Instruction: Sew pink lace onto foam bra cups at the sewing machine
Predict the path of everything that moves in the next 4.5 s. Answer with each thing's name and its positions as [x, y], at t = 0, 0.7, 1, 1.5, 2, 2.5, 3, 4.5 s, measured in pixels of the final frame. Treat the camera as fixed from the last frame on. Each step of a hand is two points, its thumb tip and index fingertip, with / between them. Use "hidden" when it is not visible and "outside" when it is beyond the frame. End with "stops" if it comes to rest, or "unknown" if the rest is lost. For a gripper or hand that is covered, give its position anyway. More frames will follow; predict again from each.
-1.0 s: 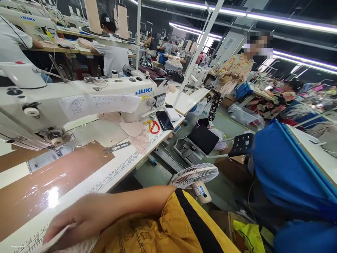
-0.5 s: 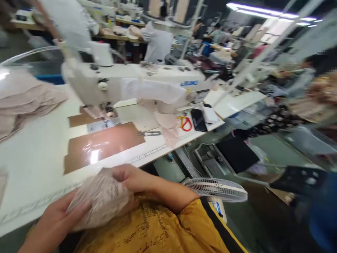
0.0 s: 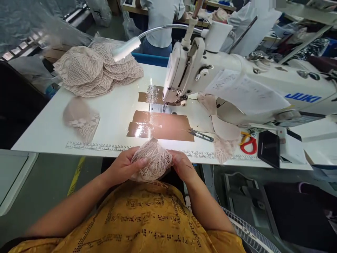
pink lace bra cup: [152, 160] [150, 149] [151, 160] [142, 162] [142, 155] [146, 148] [124, 116] [145, 113]
left hand: [148, 160]/[149, 162] [148, 168]/[152, 154] [114, 178]/[125, 168] [137, 163]/[141, 158] [141, 141]/[141, 146] [148, 133]/[145, 138] [122, 99]/[122, 104] [161, 113]/[164, 112]
right hand: [169, 157]/[158, 165] [160, 143]/[160, 145] [154, 155]/[158, 151] [142, 153]/[146, 158] [145, 140]/[149, 145] [148, 129]/[152, 135] [172, 122]/[169, 122] [168, 120]/[162, 116]

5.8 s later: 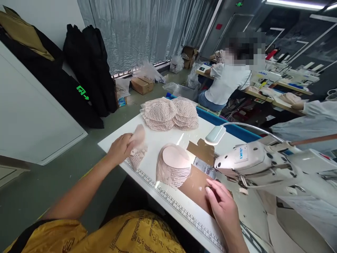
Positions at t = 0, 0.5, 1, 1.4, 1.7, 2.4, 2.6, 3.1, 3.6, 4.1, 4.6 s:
pink lace bra cup: [173, 166] [174, 164] [148, 149] stops
pink lace bra cup: [137, 146] [196, 217] outside [198, 203] [196, 214] [199, 201] [196, 195] [198, 213] [192, 207] [194, 209] [198, 211]
left hand: [133, 141]/[133, 138] [180, 186]/[185, 172] [160, 172]/[167, 155] [172, 174]/[171, 174] [199, 234]/[215, 201] [185, 190]/[187, 190] [185, 177]/[187, 176] [186, 199]/[191, 169] [193, 207]/[184, 201] [201, 200]/[194, 200] [209, 199]/[199, 200]
right hand: [209, 189]/[206, 181] [198, 207]/[194, 199] outside [222, 224]/[229, 237] [199, 202]/[198, 201] [219, 199]/[210, 199] [203, 204]/[199, 207] [199, 205]/[198, 206] [201, 197]/[200, 204] [203, 196]/[203, 203] [207, 195]/[205, 200]

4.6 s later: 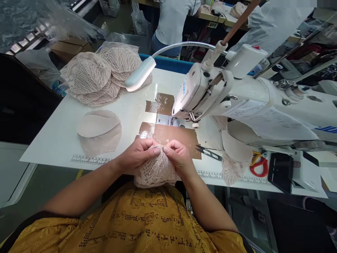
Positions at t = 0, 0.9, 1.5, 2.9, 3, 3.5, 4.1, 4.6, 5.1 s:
pink lace bra cup: [155, 167] [151, 126] [154, 121] [153, 151] [154, 150] [157, 148] [155, 141] [150, 135] [149, 134]
left hand: [163, 151]/[157, 156] [171, 142]/[164, 142] [170, 128]/[171, 128] [162, 141]/[167, 137] [163, 141]/[166, 135] [168, 139]/[171, 128] [162, 134]/[171, 126] [166, 137]/[160, 142] [162, 136]/[159, 139]
right hand: [163, 148]/[166, 152] [175, 138]/[169, 138] [177, 135]/[171, 128] [179, 135]/[171, 132] [178, 135]/[170, 132] [179, 136]/[171, 131] [178, 135]/[171, 130] [180, 133]/[173, 129] [172, 147]/[166, 144]

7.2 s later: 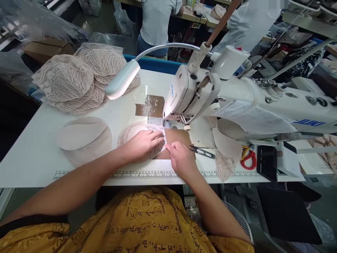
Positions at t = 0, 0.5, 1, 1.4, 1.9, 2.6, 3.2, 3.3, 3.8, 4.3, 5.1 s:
pink lace bra cup: [141, 140] [141, 140] [142, 127] [141, 123] [141, 120] [145, 138] [145, 138] [145, 138] [144, 139] [144, 139] [146, 136]
left hand: [156, 146]/[164, 140] [154, 141]/[163, 137] [155, 128]/[163, 125] [157, 133]/[163, 131] [157, 126]/[163, 123] [157, 130]/[161, 126] [162, 131]/[162, 128] [161, 131]/[161, 129] [157, 141]/[155, 139] [158, 139]/[157, 137] [158, 138]/[162, 134]
right hand: [172, 150]/[164, 146] [171, 148]/[165, 148] [170, 139]/[163, 137] [170, 138]/[162, 133] stops

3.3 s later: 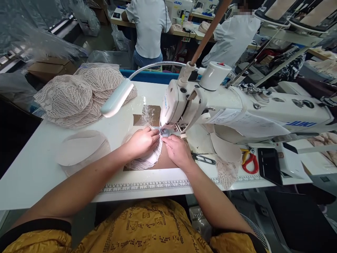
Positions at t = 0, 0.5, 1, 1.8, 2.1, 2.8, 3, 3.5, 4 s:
pink lace bra cup: [143, 148] [143, 149] [143, 148] [144, 145] [145, 142] [145, 136] [145, 135] [144, 133] [143, 132]
left hand: [159, 141]/[159, 138] [155, 150]/[154, 148] [156, 149]/[156, 146] [156, 148]/[160, 143] [156, 143]/[162, 138] [155, 140]/[162, 137] [157, 141]/[162, 135] [155, 142]/[159, 137] [156, 149]/[163, 143]

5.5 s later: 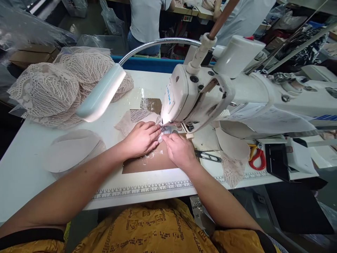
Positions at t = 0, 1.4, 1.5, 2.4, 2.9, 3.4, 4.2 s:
pink lace bra cup: [73, 152] [73, 152] [73, 152] [134, 209] [149, 162] [151, 162] [149, 159]
pink lace bra cup: [138, 129] [129, 122] stops
left hand: [159, 141]/[163, 132] [148, 129]/[151, 121] [147, 128]/[149, 120] [130, 182]/[140, 157] [155, 138]/[158, 134] [160, 143]/[163, 139] [160, 148]/[162, 132]
right hand: [169, 142]/[162, 137] [169, 141]/[162, 136] [169, 141]/[162, 136] [170, 143]/[163, 139] [165, 149]/[163, 151] [166, 145]/[163, 144] [165, 143]/[163, 136]

